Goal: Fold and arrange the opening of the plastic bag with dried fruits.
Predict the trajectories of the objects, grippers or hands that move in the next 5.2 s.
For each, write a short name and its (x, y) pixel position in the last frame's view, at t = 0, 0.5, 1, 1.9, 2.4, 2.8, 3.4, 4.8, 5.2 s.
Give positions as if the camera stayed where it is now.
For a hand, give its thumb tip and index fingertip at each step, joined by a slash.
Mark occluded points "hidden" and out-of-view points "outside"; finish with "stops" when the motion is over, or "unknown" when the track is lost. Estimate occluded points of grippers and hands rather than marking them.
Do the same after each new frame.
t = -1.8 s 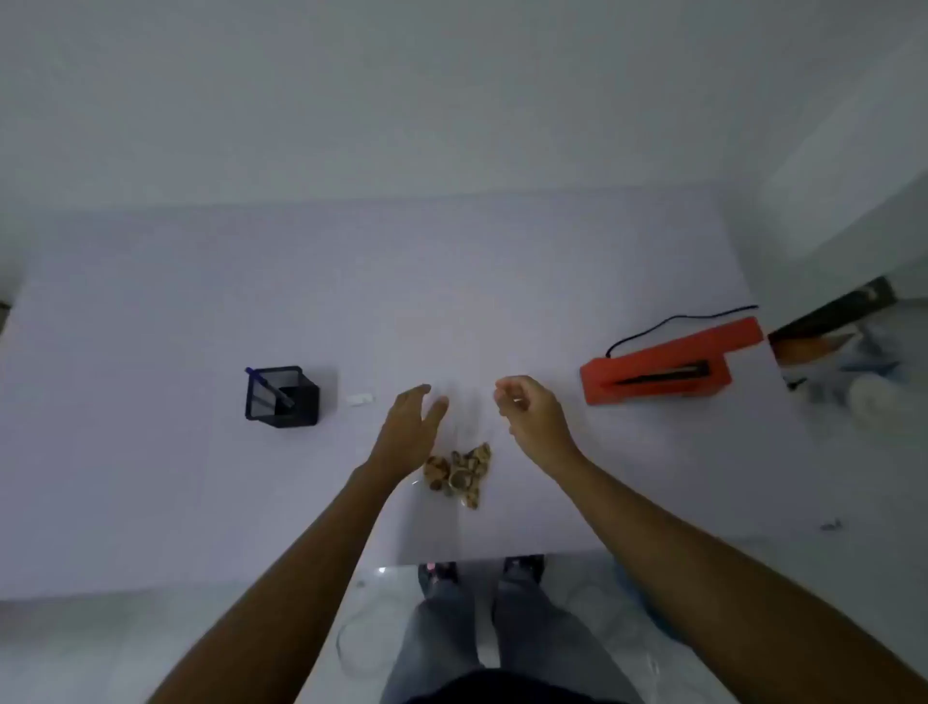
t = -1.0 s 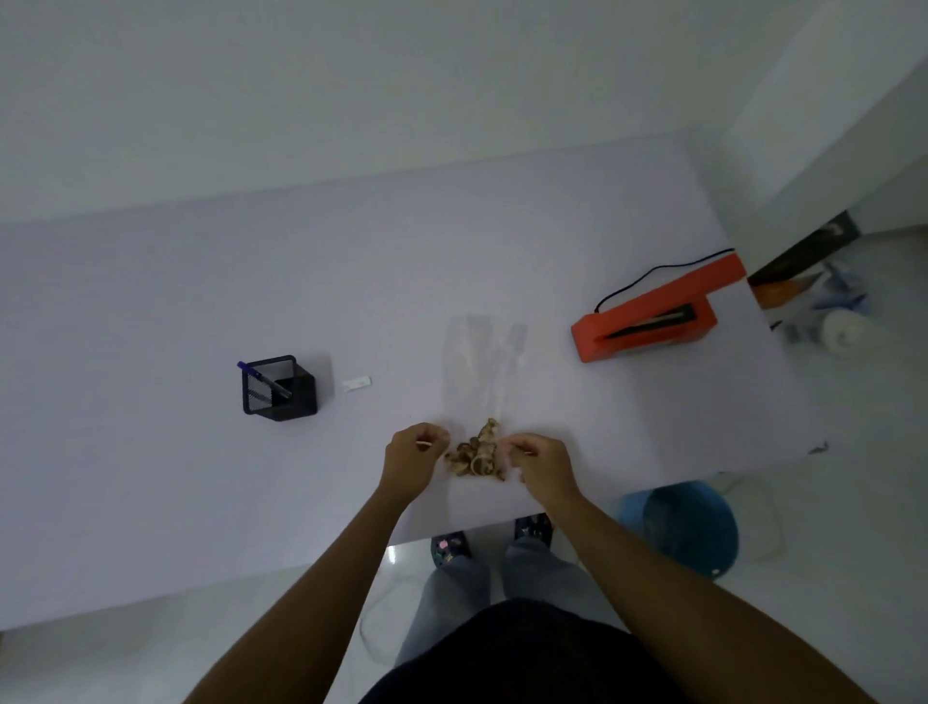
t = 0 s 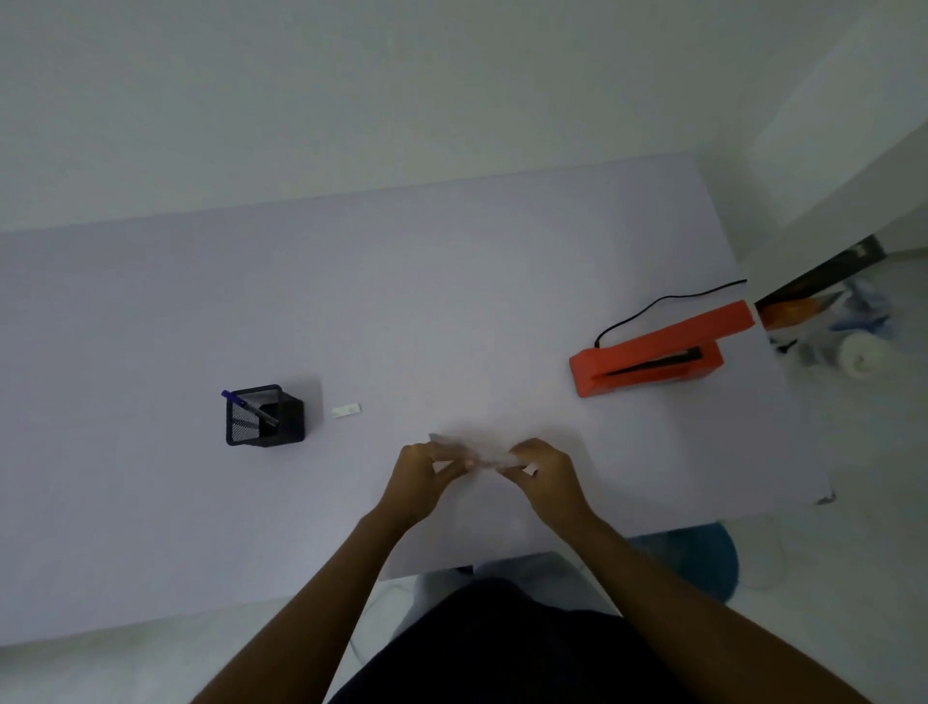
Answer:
clear plastic bag of dried fruits: (480, 456) (490, 459) (490, 454) (475, 448) (478, 441) (478, 439) (478, 435) (477, 438) (478, 447)
left hand: (468, 460)/(474, 451) (479, 468)/(475, 448) (474, 464)/(479, 462) (455, 459)/(446, 474) (480, 497)/(472, 485) (517, 497)/(490, 453) (528, 514)/(494, 455) (528, 496)/(483, 449) (529, 496)/(481, 452)
right hand: (499, 470)/(500, 458) (500, 460)/(499, 456) (496, 467)/(492, 458) (489, 464)/(495, 468) (484, 461)/(500, 472) (507, 419)/(496, 432) (487, 358)/(474, 372) (467, 343)/(454, 359) (469, 411)/(451, 429)

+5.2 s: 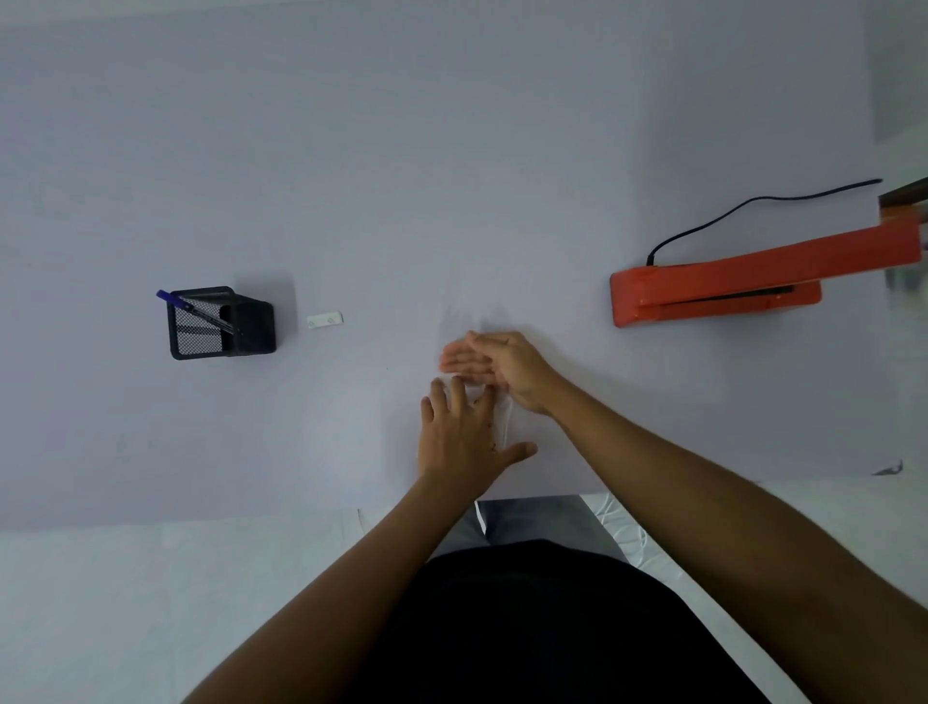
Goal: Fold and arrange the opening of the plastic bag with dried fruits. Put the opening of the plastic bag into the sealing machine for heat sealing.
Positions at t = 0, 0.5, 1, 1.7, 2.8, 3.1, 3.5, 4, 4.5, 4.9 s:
clear plastic bag of dried fruits: (478, 380) (479, 368) (477, 372) (483, 366) (467, 389) (467, 385) (649, 344) (768, 385) (742, 371) (732, 361)
left hand: (534, 443)/(483, 383) (534, 461)/(495, 386) (541, 463)/(502, 386) (542, 470)/(504, 390) (451, 372)/(420, 354) (457, 326)/(467, 346) (613, 316)/(626, 350) (764, 350)/(767, 372) (728, 320)/(724, 335) (710, 304)/(706, 316)
right hand: (472, 335)/(449, 353) (481, 212)/(463, 235) (499, 344)/(478, 365) (532, 253)/(526, 240) (481, 338)/(487, 336) (495, 364)/(497, 360) (671, 360)/(646, 348) (818, 366)/(786, 373) (785, 325)/(768, 335) (771, 306)/(758, 315)

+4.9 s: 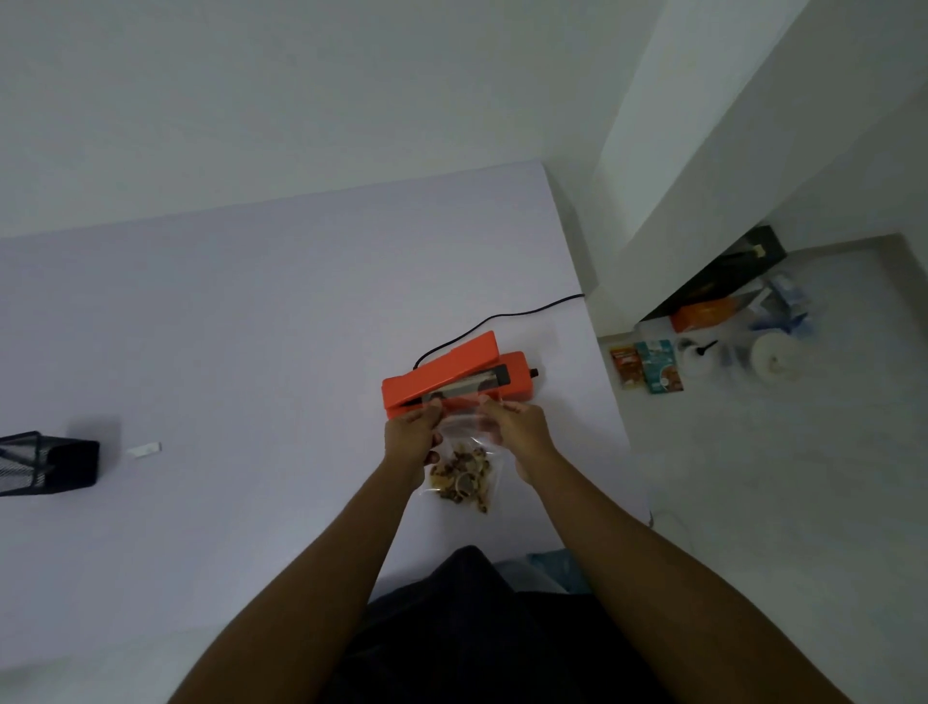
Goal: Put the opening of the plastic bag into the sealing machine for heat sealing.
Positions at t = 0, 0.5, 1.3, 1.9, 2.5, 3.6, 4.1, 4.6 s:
right hand: (482, 399)/(479, 407) (484, 398)/(478, 406) (485, 396)/(478, 406) (485, 396)/(482, 399) (483, 397)/(480, 405) (482, 392)/(481, 406) (540, 360)/(531, 392) (505, 337)/(515, 341)

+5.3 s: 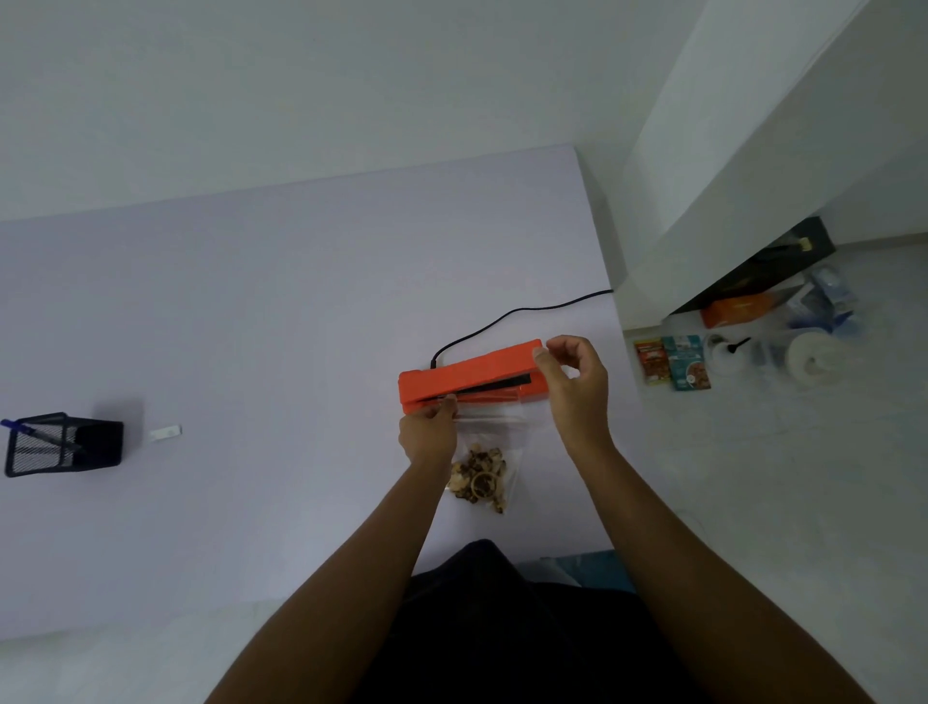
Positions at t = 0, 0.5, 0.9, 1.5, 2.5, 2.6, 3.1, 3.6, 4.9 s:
clear plastic bag of dried fruits: (481, 446) (483, 447) (482, 449) (481, 449) (483, 449) (484, 448) (479, 454) (481, 443) (443, 450)
orange heat sealer: (474, 377) (476, 381) (475, 381) (474, 382) (475, 382) (474, 382) (453, 381) (466, 379) (476, 379)
left hand: (449, 399)/(455, 416) (448, 404)/(451, 422) (446, 403)/(450, 420) (448, 404)/(449, 424) (447, 403)/(448, 423) (447, 400)/(449, 423) (443, 403)/(448, 411) (444, 397)/(453, 411) (381, 424)/(397, 427)
right hand: (538, 351)/(546, 350) (548, 361)/(560, 363) (545, 364)/(560, 365) (546, 365)/(562, 362) (545, 363)/(558, 359) (542, 362)/(547, 358) (424, 355)/(419, 329) (534, 397)/(534, 363) (448, 498)/(434, 464)

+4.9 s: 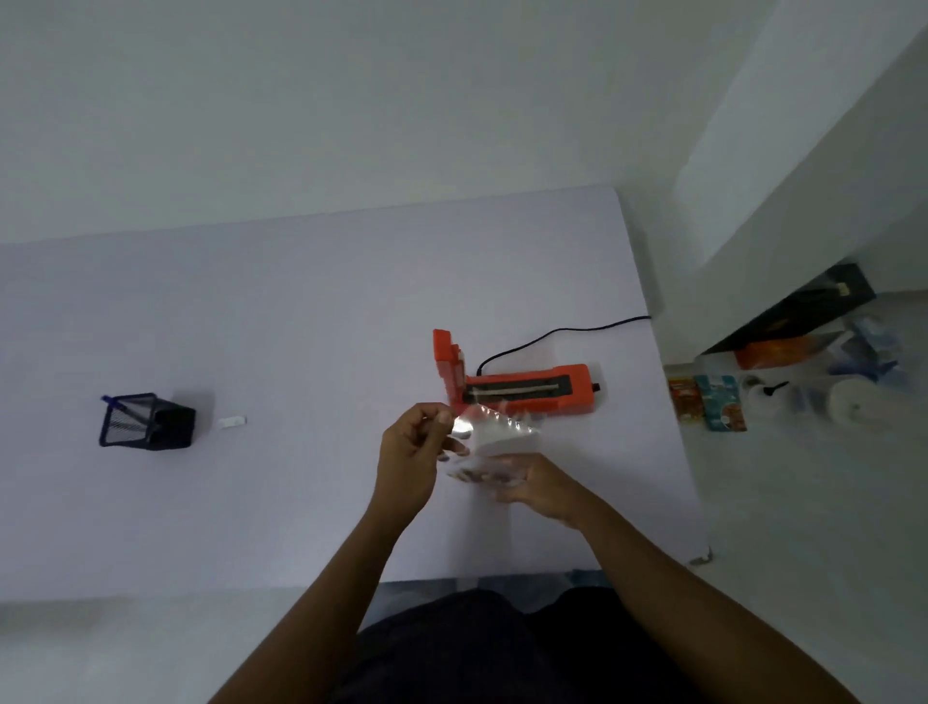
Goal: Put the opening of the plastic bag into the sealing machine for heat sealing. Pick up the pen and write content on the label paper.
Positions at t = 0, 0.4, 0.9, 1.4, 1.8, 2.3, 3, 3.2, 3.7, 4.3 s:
clear plastic bag of dried fruits: (490, 447) (348, 460) (346, 449) (348, 447) (346, 432) stops
blue pen: (128, 411) (128, 411) (128, 411) (128, 411) (128, 411) (132, 408) (147, 409) (140, 412) (215, 402) (200, 448)
small blue pen cap: hidden hidden hidden hidden hidden hidden (105, 409) (90, 432) (46, 427) hidden
left hand: (441, 412)/(454, 417) (274, 418)/(288, 412) (312, 455)/(311, 448) (306, 458)/(300, 448) (123, 429)/(126, 428) (99, 428)/(110, 430) (71, 401)/(85, 402) (85, 433)/(92, 437) (55, 415)/(12, 443) (139, 466)/(138, 472)
right hand: (490, 495)/(478, 464) (363, 487)/(355, 488) (347, 446)/(350, 444) (361, 443)/(382, 428) (231, 422)/(224, 410) (133, 436)/(132, 430) (115, 390)/(111, 411) (132, 388)/(107, 424) (203, 396)/(190, 405) (188, 435)/(170, 457)

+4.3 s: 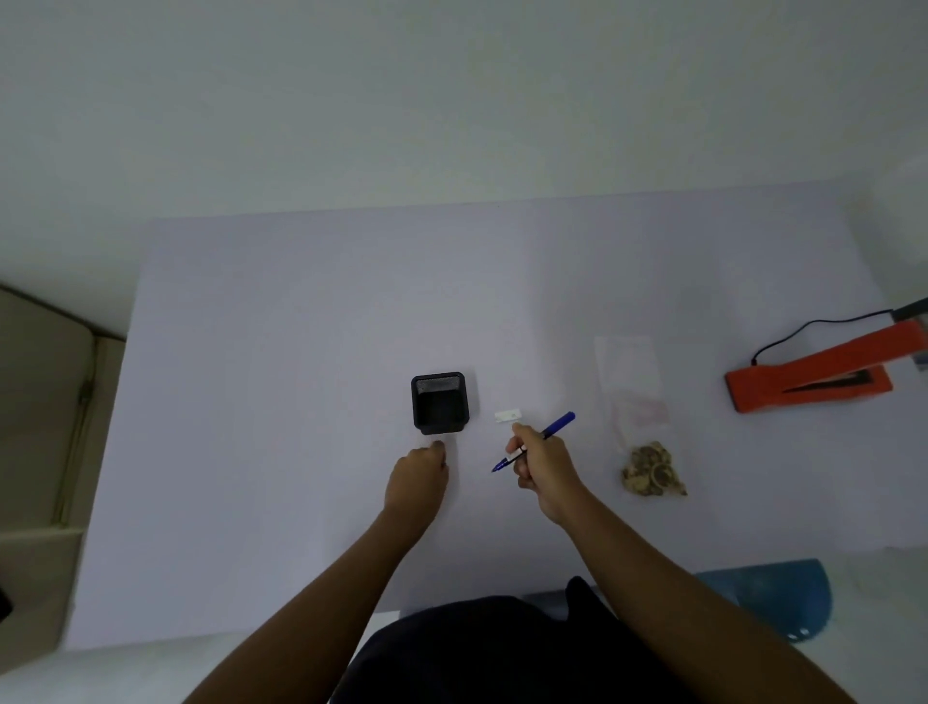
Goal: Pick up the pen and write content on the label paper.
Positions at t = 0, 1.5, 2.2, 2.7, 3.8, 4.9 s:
blue pen: (534, 441) (559, 427) (546, 439) (542, 461) (545, 463) (543, 469)
small white label paper: (508, 415) (518, 439) (518, 449) hidden hidden hidden
left hand: (435, 463)/(433, 470) (506, 445)/(507, 439) (504, 452)/(504, 461) (507, 475)/(510, 464) (511, 469)/(510, 463) (514, 468)/(511, 465)
right hand: (517, 429)/(510, 452) (540, 410)/(531, 419) (535, 419)/(521, 428) (520, 449)/(515, 456) (526, 454)/(525, 467) (528, 454)/(530, 466)

